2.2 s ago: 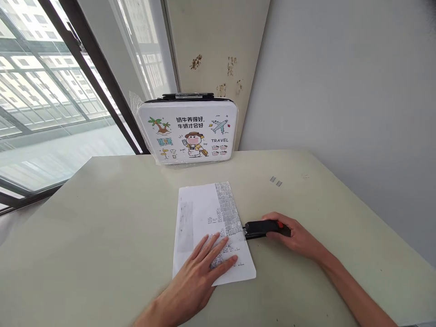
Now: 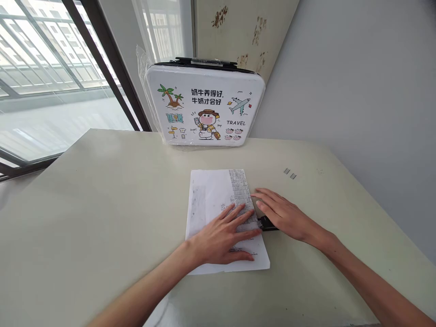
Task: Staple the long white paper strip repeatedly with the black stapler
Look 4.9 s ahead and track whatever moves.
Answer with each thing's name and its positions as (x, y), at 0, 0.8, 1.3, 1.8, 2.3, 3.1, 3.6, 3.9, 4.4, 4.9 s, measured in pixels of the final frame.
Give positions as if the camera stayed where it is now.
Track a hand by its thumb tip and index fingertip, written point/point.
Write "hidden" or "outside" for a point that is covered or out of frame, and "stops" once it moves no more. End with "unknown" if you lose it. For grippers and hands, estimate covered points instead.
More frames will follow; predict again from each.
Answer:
right hand: (260, 202)/(250, 196) (258, 203)/(250, 197) (258, 203)/(249, 197) (258, 203)/(250, 197) (258, 203)/(250, 197) (258, 205)/(248, 195) (262, 198)/(251, 190) (260, 200)/(250, 191) (256, 203)/(248, 191) (278, 225)/(272, 217)

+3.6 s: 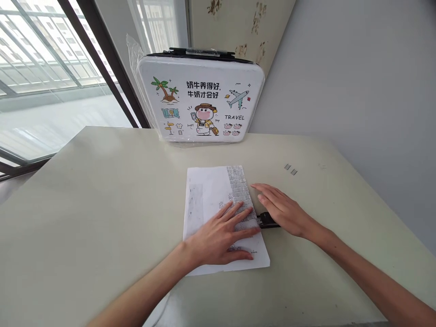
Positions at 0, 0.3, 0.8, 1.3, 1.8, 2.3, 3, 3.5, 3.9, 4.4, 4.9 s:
white printed paper: (222, 219) (222, 218) (222, 219) (216, 217) (236, 218) (329, 235) (323, 228) stops
black stapler: (272, 220) (271, 222) (265, 224) (276, 218) (326, 227) (325, 207) (240, 190) (240, 191) (236, 191) (231, 202) (239, 190)
right hand: (262, 196)/(251, 187) (260, 197)/(250, 188) (256, 200)/(248, 188) (279, 222)/(272, 214) (327, 230)/(327, 223) (328, 214)/(327, 206) (241, 193)/(239, 185) (259, 180)/(249, 180) (242, 199)/(239, 188) (242, 211)/(228, 209) (254, 199)/(247, 190)

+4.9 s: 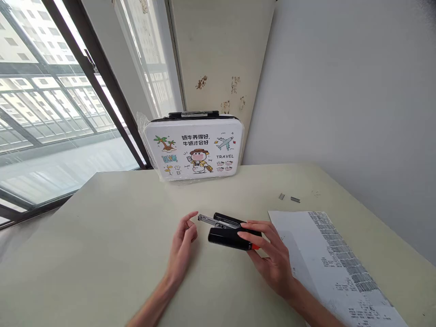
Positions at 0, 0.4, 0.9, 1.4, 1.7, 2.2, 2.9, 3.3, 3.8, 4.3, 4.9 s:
white printed paper: (326, 268) (326, 268) (326, 268) (326, 268) (326, 268) (326, 268) (326, 268) (326, 268) (326, 268) (326, 268) (286, 273)
black stapler: (234, 233) (233, 227) (208, 201) stops
small strip of staples: hidden (201, 240) (196, 235) (211, 240) (282, 203) (286, 203) stops
left hand: (195, 223)/(198, 214) (216, 242)/(219, 224) (189, 220)/(199, 218) (200, 222)/(220, 225) (202, 221)/(216, 224) (204, 225)/(198, 242) (198, 249)/(187, 249) (197, 250)/(188, 250) (197, 251)/(188, 251) (197, 252)/(188, 251) (198, 248)/(190, 251)
right hand: (251, 242)/(240, 235) (241, 235)/(237, 224) (211, 204)/(211, 196) (210, 248)/(209, 235) (275, 204)/(279, 201) (279, 243)/(273, 239) unknown

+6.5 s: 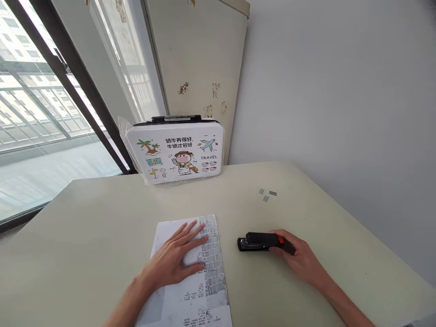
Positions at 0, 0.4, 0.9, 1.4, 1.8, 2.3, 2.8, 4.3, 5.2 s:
black stapler: (263, 243) (266, 248) (267, 248) (270, 248) (274, 246) stops
left hand: (202, 268)/(211, 239) (196, 262)/(208, 238) (198, 245)/(203, 226) (248, 256)/(248, 242) (245, 253)/(245, 249) (234, 251)/(234, 239) (225, 242)/(231, 241) (242, 250)/(241, 248) (240, 248)/(239, 247)
right hand: (271, 245)/(268, 237) (283, 245)/(273, 238) (286, 240)/(275, 237) (278, 250)/(272, 241) (281, 249)/(275, 240) (283, 207)/(280, 201) (277, 195)/(273, 198) (278, 223)/(272, 222) (279, 220)/(272, 221)

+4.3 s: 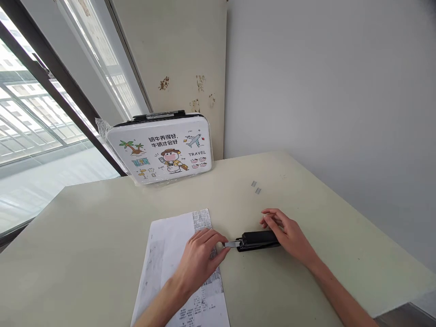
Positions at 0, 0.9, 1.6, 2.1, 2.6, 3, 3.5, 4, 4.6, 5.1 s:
black stapler: (260, 240) (259, 240) (259, 240) (249, 246) (226, 203) (200, 204) stops
small strip of staples: hidden hidden (276, 197) (195, 193) stops
left hand: (229, 247)/(229, 245) (226, 244)/(226, 243) (226, 228)/(227, 221) (240, 249)/(230, 243) (181, 255)/(185, 237) (181, 262)/(185, 245) (179, 263)/(184, 249) (176, 263)/(182, 251) (161, 246)/(160, 230) (160, 246)/(159, 229)
right hand: (266, 216)/(261, 215) (266, 213)/(262, 214) (262, 195)/(262, 198) (247, 233)/(243, 231) (224, 207)/(225, 201) (238, 199)/(243, 186) (206, 181)/(202, 185) (208, 178)/(198, 186) (232, 207)/(230, 208) (209, 207)/(210, 199)

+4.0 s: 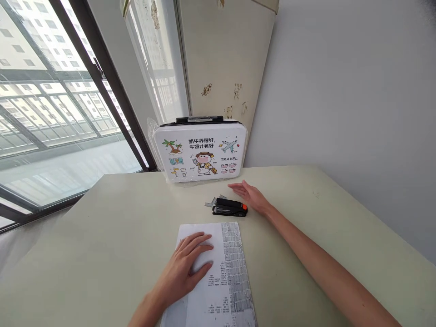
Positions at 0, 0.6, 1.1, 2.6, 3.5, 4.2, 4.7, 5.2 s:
black stapler: (230, 207) (230, 207) (232, 207) (296, 254) stops
small strip of staples: (208, 204) (208, 204) (208, 204) (208, 204) hidden (257, 249) (258, 252) hidden
left hand: (208, 262)/(213, 251) (191, 242)/(191, 226) (191, 242)/(190, 225) (263, 259)/(259, 253) (231, 221)/(232, 222) (263, 252)/(264, 250) (264, 256)/(263, 252) (270, 261)/(266, 257)
right hand: (242, 181)/(228, 188) (266, 214)/(261, 215) (240, 211)/(239, 203) (302, 255)/(295, 246) stops

